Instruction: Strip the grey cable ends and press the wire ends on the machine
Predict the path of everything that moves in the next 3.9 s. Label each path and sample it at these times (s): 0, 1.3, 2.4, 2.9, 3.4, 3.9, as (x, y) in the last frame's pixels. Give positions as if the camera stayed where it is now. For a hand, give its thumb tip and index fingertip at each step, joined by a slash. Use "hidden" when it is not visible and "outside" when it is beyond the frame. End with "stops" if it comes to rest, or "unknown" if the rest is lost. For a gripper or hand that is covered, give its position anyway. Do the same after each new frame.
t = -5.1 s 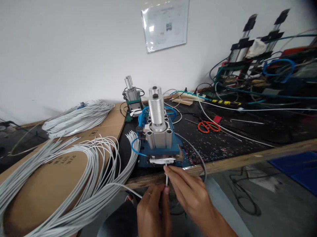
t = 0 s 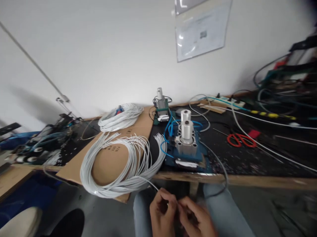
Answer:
grey cable: (148, 182) (153, 185) stops
left hand: (173, 197)/(175, 209) (191, 198)/(193, 200) (190, 190)/(194, 201) stops
right hand: (177, 205)/(175, 216) (198, 187)/(188, 175) (197, 179)/(186, 166) stops

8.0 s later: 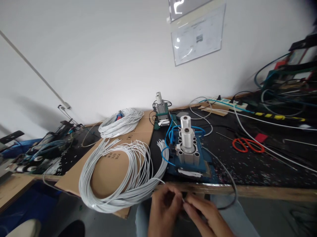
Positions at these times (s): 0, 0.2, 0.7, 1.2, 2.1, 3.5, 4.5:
grey cable: (158, 180) (165, 185) (164, 182) (164, 181) (164, 180) (163, 180) (163, 184)
left hand: (182, 194)/(181, 200) (193, 213)/(186, 219) (180, 193)/(185, 205) (188, 194)/(187, 202) (186, 200)/(192, 204) (188, 194)/(194, 198) (187, 210)/(193, 212)
right hand: (186, 208)/(178, 199) (184, 219)/(180, 218) (187, 205)/(177, 204) (189, 202)/(180, 203) (202, 195)/(188, 183) (200, 189)/(187, 176) (202, 213)/(187, 199)

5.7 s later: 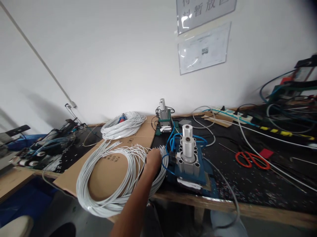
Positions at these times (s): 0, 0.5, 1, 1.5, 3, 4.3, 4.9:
grey cable: (148, 154) (155, 169) (153, 193) (155, 195) (160, 193) stops
left hand: (162, 153)/(159, 153) (157, 178)/(159, 183) (178, 214)/(179, 217) (182, 229)/(180, 233) (190, 203)/(185, 213) (191, 206)/(195, 215) (190, 207)/(196, 217)

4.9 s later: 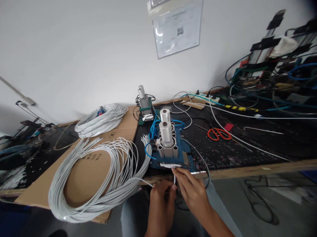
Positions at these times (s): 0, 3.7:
left hand: (172, 185)/(177, 192) (146, 186)/(151, 194)
right hand: (180, 178)/(170, 168) (190, 210)/(177, 196)

